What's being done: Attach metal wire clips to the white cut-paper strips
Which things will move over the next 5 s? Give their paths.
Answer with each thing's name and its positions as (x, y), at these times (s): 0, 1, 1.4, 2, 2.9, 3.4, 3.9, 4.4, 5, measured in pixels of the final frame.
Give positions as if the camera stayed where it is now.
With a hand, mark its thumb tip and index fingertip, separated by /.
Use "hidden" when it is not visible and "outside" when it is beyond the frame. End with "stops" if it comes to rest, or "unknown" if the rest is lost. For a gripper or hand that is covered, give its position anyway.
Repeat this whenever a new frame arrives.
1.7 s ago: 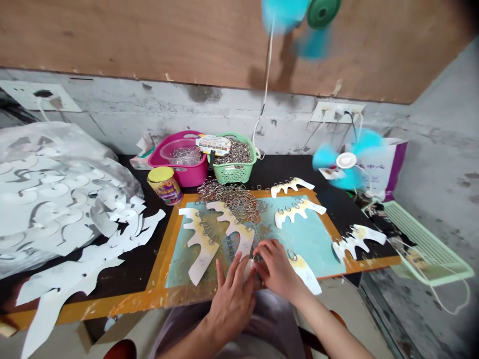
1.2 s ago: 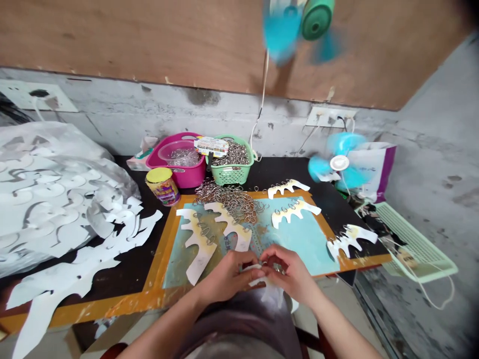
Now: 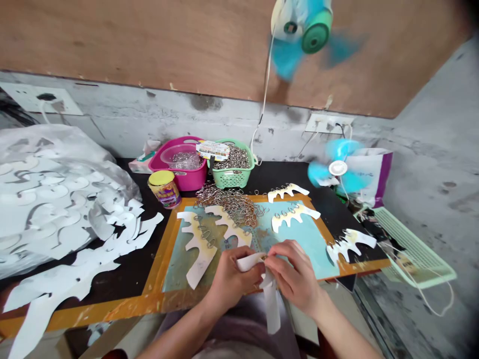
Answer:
white cut-paper strip with metal clips: (267, 281) (263, 278) (262, 280) (258, 279) (252, 262) (254, 264) (254, 261) (255, 260) (277, 271)
left hand: (266, 265)/(260, 269) (268, 265)/(257, 277) (270, 276)/(263, 282) (267, 281)/(250, 295) (251, 250)/(248, 252) (254, 251)/(240, 259) (253, 251)/(240, 259) (254, 252)/(243, 255) (260, 291)/(242, 265)
right hand: (275, 262)/(264, 266) (271, 256)/(277, 270) (263, 256)/(284, 273) (267, 258)/(274, 271) (266, 255)/(268, 250) (267, 251)/(267, 252) (266, 249)/(265, 248) (262, 252)/(258, 250) (281, 261)/(279, 271)

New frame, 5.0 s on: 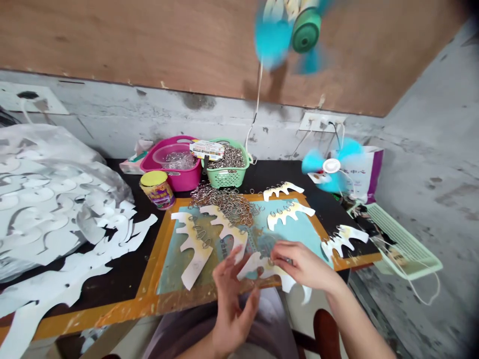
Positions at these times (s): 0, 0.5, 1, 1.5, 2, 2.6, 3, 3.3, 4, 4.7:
white cut-paper strip with metal clips: (272, 268) (264, 267) (266, 266) (267, 266) (269, 265) (270, 263) (276, 262) stops
left hand: (255, 289)/(237, 263) (257, 261)/(269, 242) (263, 259)/(265, 264) (264, 261)/(265, 263) (264, 262)/(267, 265) (261, 262)/(269, 262) (268, 256)/(265, 258) (267, 275)/(270, 269) (270, 273)/(266, 265) (270, 275)/(272, 260)
right hand: (276, 258)/(274, 268) (267, 257)/(265, 262) (272, 262)/(265, 261) (274, 266)/(268, 265) (281, 271)/(272, 253) (277, 271)/(270, 256) (275, 272)/(268, 259) (274, 277)/(263, 266) (273, 278)/(263, 263) (274, 278)/(264, 258)

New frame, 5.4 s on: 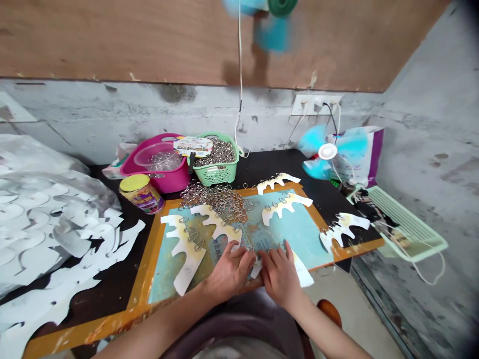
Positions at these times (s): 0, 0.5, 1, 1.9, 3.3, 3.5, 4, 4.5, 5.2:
white cut-paper strip with metal clips: (271, 261) (269, 261) (268, 262) (267, 264) (264, 266) (263, 270) (255, 264) (255, 266) (259, 272)
left hand: (252, 262)/(257, 263) (252, 262)/(259, 261) (260, 263)/(257, 266) (256, 260)/(258, 265) (258, 265)/(255, 261) (260, 274)/(254, 268) (243, 265)/(245, 253) (261, 267)/(253, 271) (261, 266)/(255, 268)
right hand: (264, 266)/(257, 255) (272, 269)/(263, 257) (272, 269)/(264, 258) (265, 263)/(262, 258) (268, 264)/(269, 268) (269, 268)/(267, 263) (263, 262)/(265, 260) (273, 271)/(263, 259) (266, 258)/(261, 262)

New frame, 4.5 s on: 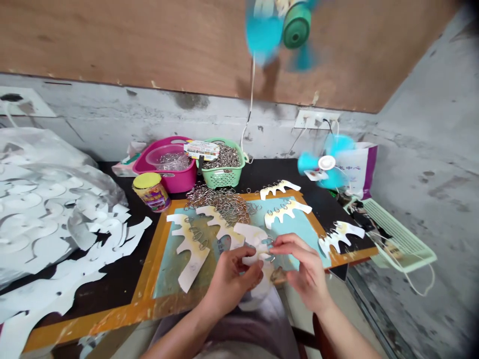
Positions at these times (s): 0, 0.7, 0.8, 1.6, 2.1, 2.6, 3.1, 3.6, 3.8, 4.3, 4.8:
white cut-paper strip with metal clips: (262, 261) (265, 268) (261, 256) (264, 270) (255, 280) (250, 253) (245, 244) (243, 245) (249, 250) (249, 250) (250, 257)
left hand: (268, 262)/(259, 267) (266, 263)/(261, 264) (265, 262)/(261, 264) (273, 272)/(263, 284) (263, 263)/(264, 273) (255, 246)/(248, 267) (250, 248)/(250, 264) (248, 247)/(250, 256) (251, 249)/(253, 253) (246, 246)/(244, 264) (255, 251)/(250, 270)
right hand: (279, 265)/(270, 255) (272, 255)/(267, 258) (270, 252)/(274, 253) (265, 261)/(277, 273) (271, 245)/(263, 258) (261, 254)/(259, 257) (257, 250)/(255, 258) (252, 247)/(253, 255) (255, 247)/(257, 258) (257, 250)/(263, 262) (267, 258)/(262, 264)

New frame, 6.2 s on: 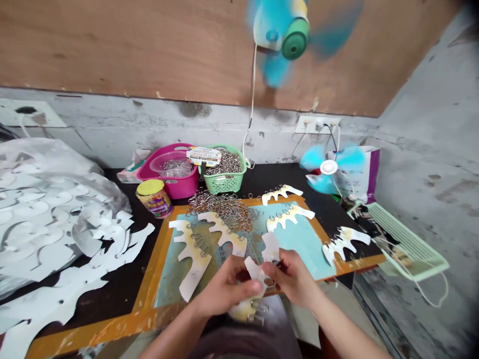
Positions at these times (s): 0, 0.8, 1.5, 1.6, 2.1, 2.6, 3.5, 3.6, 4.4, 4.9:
white cut-paper strip with metal clips: (257, 278) (256, 278) (252, 283) (253, 279) (252, 276) (262, 277) (254, 268) (253, 268) (265, 279) (275, 276)
left hand: (256, 278)/(263, 292) (267, 278)/(256, 293) (253, 262)/(256, 277) (252, 250)/(251, 265) (256, 260)/(244, 281) (249, 253)/(255, 269) (260, 263)/(250, 259) (260, 263)/(251, 259) (287, 333)/(284, 323) (269, 267)/(277, 257)
right hand: (261, 265)/(264, 274) (261, 264)/(277, 287) (286, 249)/(273, 277) (273, 264)/(261, 272) (258, 275)/(267, 286) (263, 258)/(269, 274) (264, 258)/(262, 259) (262, 261)/(261, 262) (276, 267)/(276, 274) (276, 264)/(275, 268)

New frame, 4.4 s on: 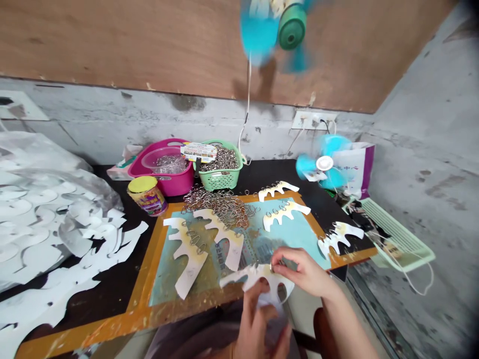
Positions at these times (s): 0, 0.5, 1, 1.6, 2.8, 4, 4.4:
white cut-paper strip with metal clips: (262, 274) (271, 272) (274, 270) (277, 269) (275, 275) (273, 275) (270, 274)
left hand: (283, 326)/(280, 317) (265, 262)/(274, 252) (271, 263)/(274, 268) (271, 264)/(274, 267) (271, 270)/(274, 262) (267, 266)/(275, 265) (263, 267)/(271, 265)
right hand: (273, 263)/(273, 270) (272, 260)/(271, 264) (280, 264)/(272, 263) (283, 268)/(275, 266) (279, 279)/(270, 270) (279, 279)/(271, 271) (275, 275)/(265, 261)

